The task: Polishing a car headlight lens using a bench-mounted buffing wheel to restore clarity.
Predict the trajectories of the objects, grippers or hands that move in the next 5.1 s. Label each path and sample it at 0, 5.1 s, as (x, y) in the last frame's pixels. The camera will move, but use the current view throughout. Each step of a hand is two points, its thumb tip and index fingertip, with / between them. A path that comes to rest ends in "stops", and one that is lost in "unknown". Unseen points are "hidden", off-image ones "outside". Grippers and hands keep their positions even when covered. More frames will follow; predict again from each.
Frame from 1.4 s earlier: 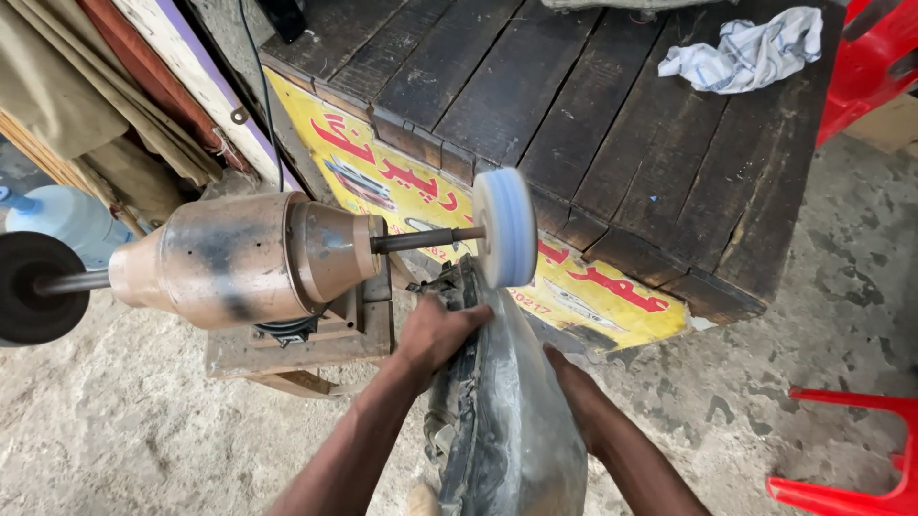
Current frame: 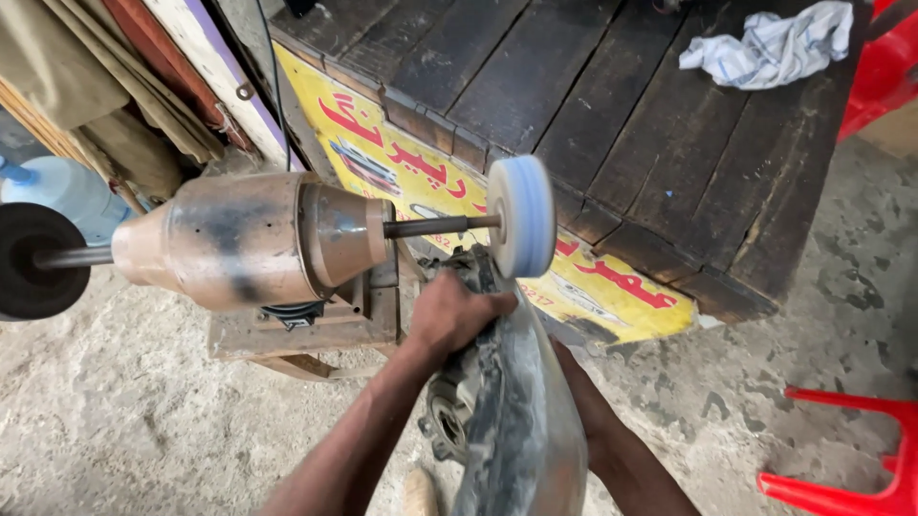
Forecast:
car headlight with clear lens: (514, 409) (524, 482)
left hand: (527, 307)/(478, 314) (491, 456)/(453, 422)
right hand: (552, 350)/(511, 363) (569, 431)/(529, 438)

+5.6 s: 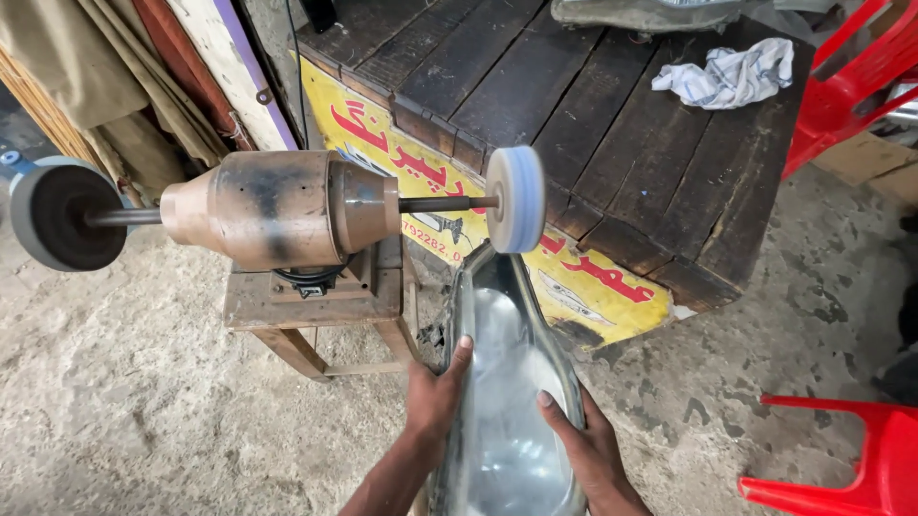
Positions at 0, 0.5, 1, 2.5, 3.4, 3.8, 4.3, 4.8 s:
car headlight with clear lens: (508, 416) (488, 411) (493, 419) (515, 386) (525, 373) (507, 372) (500, 367) (537, 357)
left hand: (470, 342)/(442, 374) (444, 332)/(452, 360) (439, 353)/(448, 381) (469, 302)/(473, 337) (482, 291)/(462, 329) (468, 287)/(450, 326) (452, 286)/(442, 325) (492, 280)/(479, 321)
right hand: (543, 393)/(552, 374) (543, 355)/(538, 382) (534, 364)/(511, 389) (558, 313)/(529, 328) (571, 311)/(547, 319) (549, 297)/(526, 312) (535, 288)/(516, 307) (573, 291)/(550, 306)

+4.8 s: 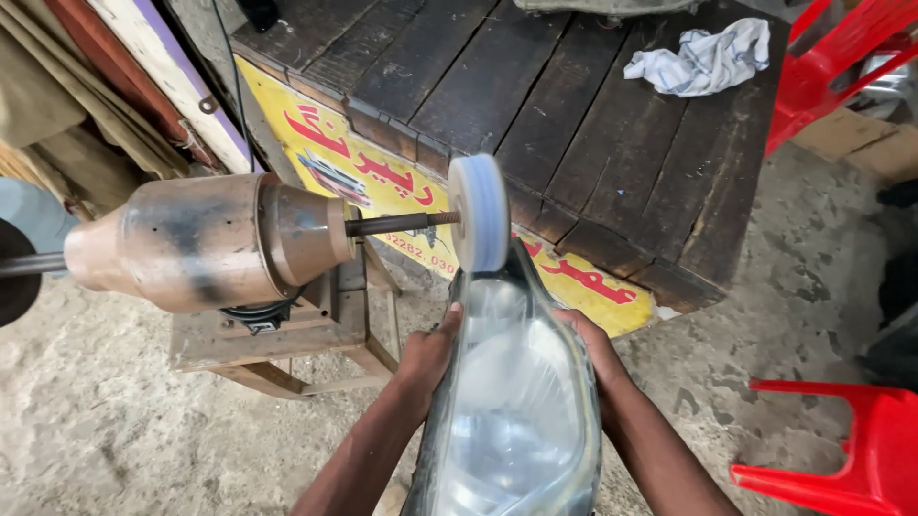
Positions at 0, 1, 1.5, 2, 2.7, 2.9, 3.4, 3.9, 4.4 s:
car headlight with clear lens: (512, 387) (461, 382) (488, 382) (512, 383) (501, 375) (499, 379) (491, 370) (457, 375) (517, 381)
left hand: (459, 306)/(450, 346) (405, 305)/(408, 346) (435, 302)/(431, 341) (455, 299)/(445, 335) (443, 299)/(433, 334) (450, 299)/(440, 338) (441, 296)/(442, 337) (405, 302)/(417, 346) (456, 300)/(449, 337)
right hand: (546, 314)/(524, 329) (497, 295)/(479, 315) (524, 299)/(519, 318) (541, 297)/(521, 317) (535, 298)/(516, 317) (536, 298)/(518, 317) (524, 290)/(504, 312) (483, 284)/(465, 307) (547, 295)/(528, 314)

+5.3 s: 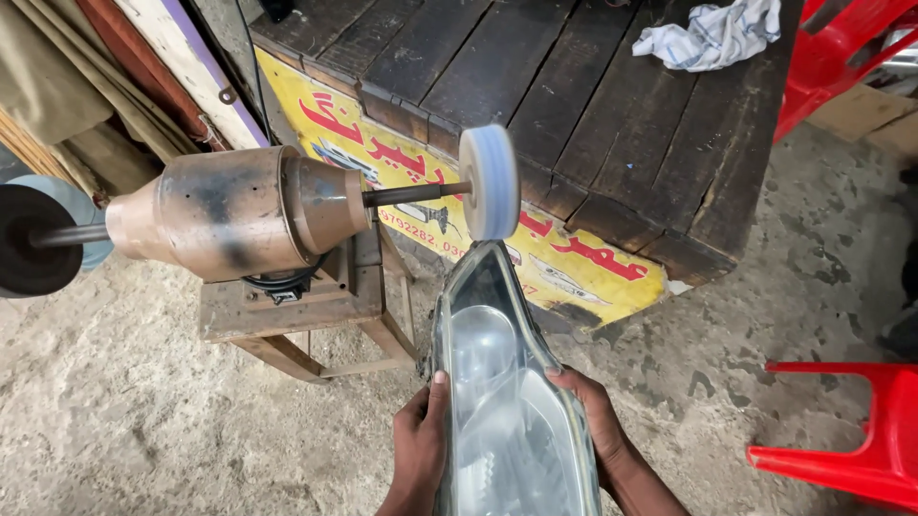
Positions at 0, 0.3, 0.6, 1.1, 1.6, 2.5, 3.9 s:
car headlight with clear lens: (511, 423) (502, 426) (498, 399) (503, 388) (505, 366) (489, 327) (473, 328)
left hand: (441, 376)/(440, 422) (430, 382)/(445, 427) (420, 356)/(419, 408) (425, 341)/(444, 383) (425, 318)/(449, 358) (421, 288)/(448, 314) (409, 278)/(430, 303)
right hand: (551, 374)/(542, 384) (542, 372)/(534, 382) (525, 330)/(512, 352) (528, 316)/(522, 303) (524, 291)/(509, 301) (516, 257)/(500, 280) (510, 263)/(488, 286)

